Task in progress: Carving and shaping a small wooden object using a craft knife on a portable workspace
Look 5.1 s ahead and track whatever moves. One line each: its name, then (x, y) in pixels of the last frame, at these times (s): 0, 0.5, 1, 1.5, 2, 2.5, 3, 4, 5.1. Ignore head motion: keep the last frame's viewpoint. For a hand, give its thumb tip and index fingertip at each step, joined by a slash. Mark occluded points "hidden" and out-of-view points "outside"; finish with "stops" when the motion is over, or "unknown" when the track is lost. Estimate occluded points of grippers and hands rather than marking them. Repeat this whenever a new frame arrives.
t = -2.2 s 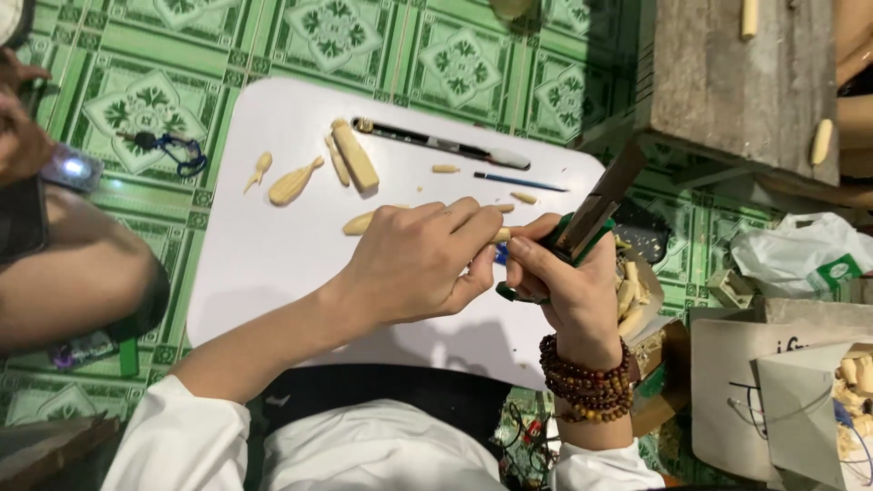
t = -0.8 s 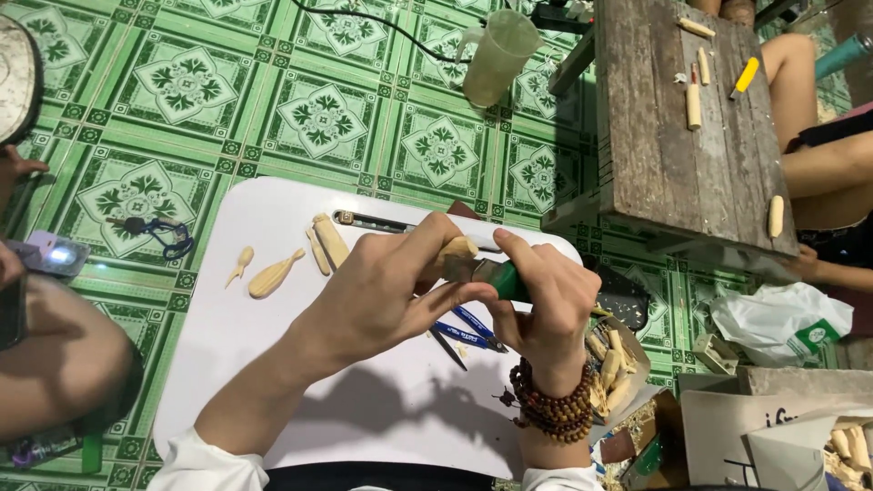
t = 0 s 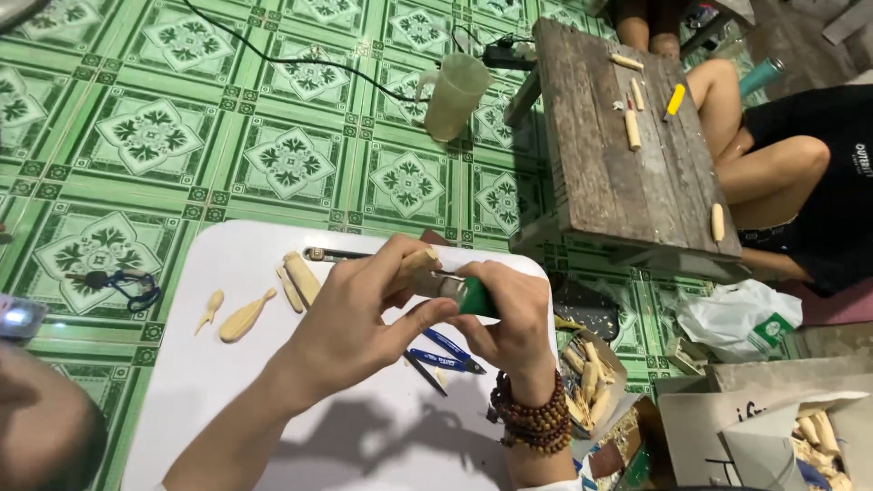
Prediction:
green-handled craft knife: (456, 288) (460, 294) (463, 282) (510, 271) (463, 292) (485, 288) (470, 296) (469, 295) (502, 261)
wooden carving block: (415, 265) (424, 274) (422, 262) (398, 263) (411, 275) (417, 269) (437, 274) (426, 273) (401, 262)
left hand: (454, 307)/(433, 277) (454, 313)/(432, 270) (454, 296)/(426, 263) (450, 298)/(409, 283) (456, 317)/(421, 283) (436, 281)/(446, 264) (463, 314)/(459, 258) (454, 305)/(439, 275) (412, 261)/(430, 273)
right hand: (452, 319)/(457, 274) (455, 318)/(474, 286) (451, 299)/(477, 278) (493, 284)/(502, 270) (455, 312)/(476, 277) (472, 317)/(491, 280) (459, 321)/(476, 279) (459, 315)/(479, 268) (502, 285)/(498, 250)

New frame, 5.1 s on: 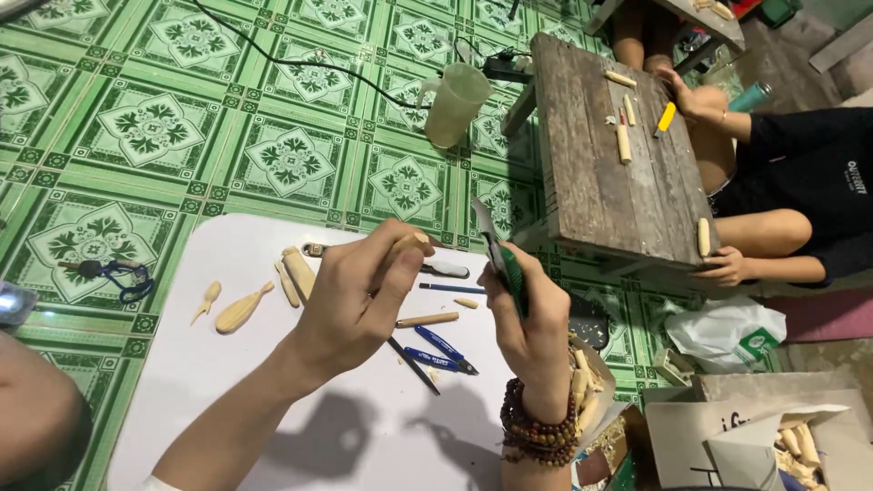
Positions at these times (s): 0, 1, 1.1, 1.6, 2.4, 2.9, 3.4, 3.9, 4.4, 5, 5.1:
green-handled craft knife: (501, 258) (494, 277) (498, 275) (476, 284) (465, 288) (484, 282) (477, 299) (470, 317) (464, 297) (489, 273) (488, 284)
wooden carving block: (405, 251) (403, 249) (401, 253) (404, 257) (423, 263) (417, 273) (417, 296) (421, 296) (415, 271) (419, 282) (412, 271)
left hand: (416, 250)/(432, 264) (418, 257)/(428, 247) (428, 270)/(435, 241) (452, 297)/(447, 248) (448, 300)/(438, 261) (439, 289)/(433, 276) (460, 329)/(430, 290) (460, 352)/(434, 292) (457, 317)/(409, 275) (458, 300)/(435, 262) (449, 282)/(438, 258)
right hand: (499, 281)/(497, 247) (470, 310)/(483, 251) (492, 322)/(498, 251) (481, 324)/(486, 255) (467, 304)/(492, 255) (491, 313)/(491, 275) (480, 329)/(483, 291) (477, 348)/(476, 304) (466, 321)/(483, 288) (484, 300)/(491, 270) (484, 312)/(487, 276)

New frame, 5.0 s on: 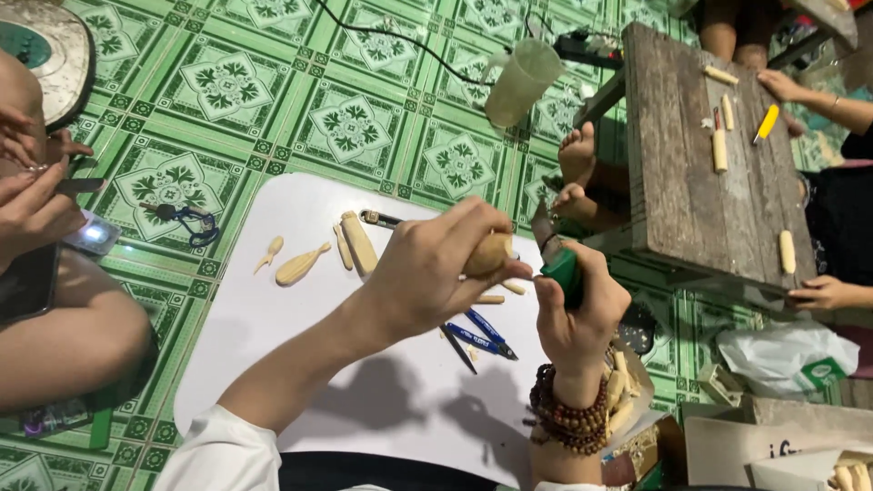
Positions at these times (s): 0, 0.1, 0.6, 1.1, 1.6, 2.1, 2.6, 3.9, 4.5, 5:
green-handled craft knife: (555, 255) (553, 266) (516, 288) (577, 285) (538, 284) (523, 280) (521, 291) (526, 275) (559, 281) (523, 291)
wooden carving block: (487, 254) (481, 242) (490, 262) (471, 245) (483, 237) (478, 251) (484, 265) (492, 246) (492, 258) (498, 261)
left hand: (527, 276)/(504, 236) (518, 258)/(509, 232) (529, 326)/(495, 263) (506, 279)/(505, 253) (482, 241)/(508, 240) (507, 299)/(500, 252) (514, 309)/(490, 270) (523, 298)/(502, 249) (514, 281)/(513, 246) (524, 320)/(509, 244)
right hand: (547, 282)/(555, 253) (547, 294)/(551, 258) (517, 313)/(528, 277) (571, 316)/(567, 275) (543, 317)/(538, 259) (526, 309)/(535, 261) (521, 310)/(537, 284) (527, 297)/(551, 266) (560, 308)/(566, 275) (525, 315)/(537, 286)

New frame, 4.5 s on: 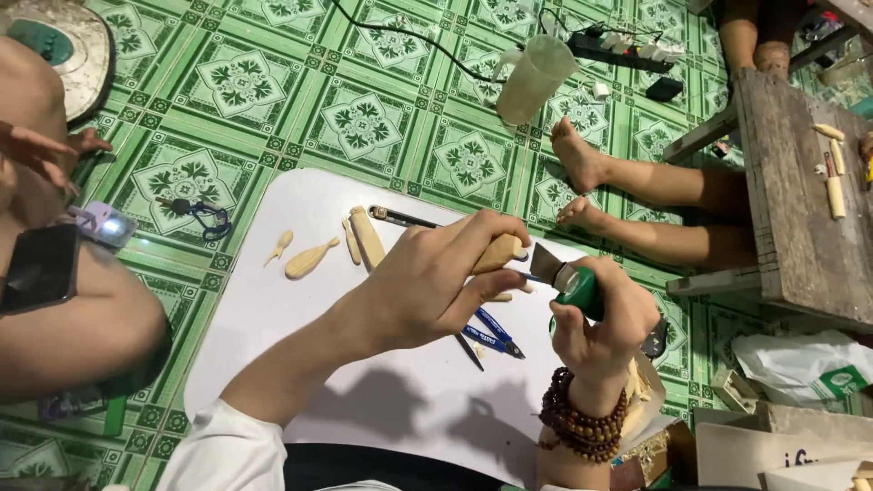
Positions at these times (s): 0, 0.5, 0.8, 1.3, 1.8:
green-handled craft knife: (566, 278) (529, 288) (535, 283) (541, 292) (530, 284)
left hand: (519, 276)/(519, 241) (529, 316)/(515, 240) (531, 302)/(510, 245) (523, 317)/(516, 245) (524, 301)/(518, 236)
right hand: (566, 305)/(573, 273) (530, 312)/(543, 283) (527, 297)/(558, 276) (537, 325)/(537, 288) (532, 311)/(541, 274)

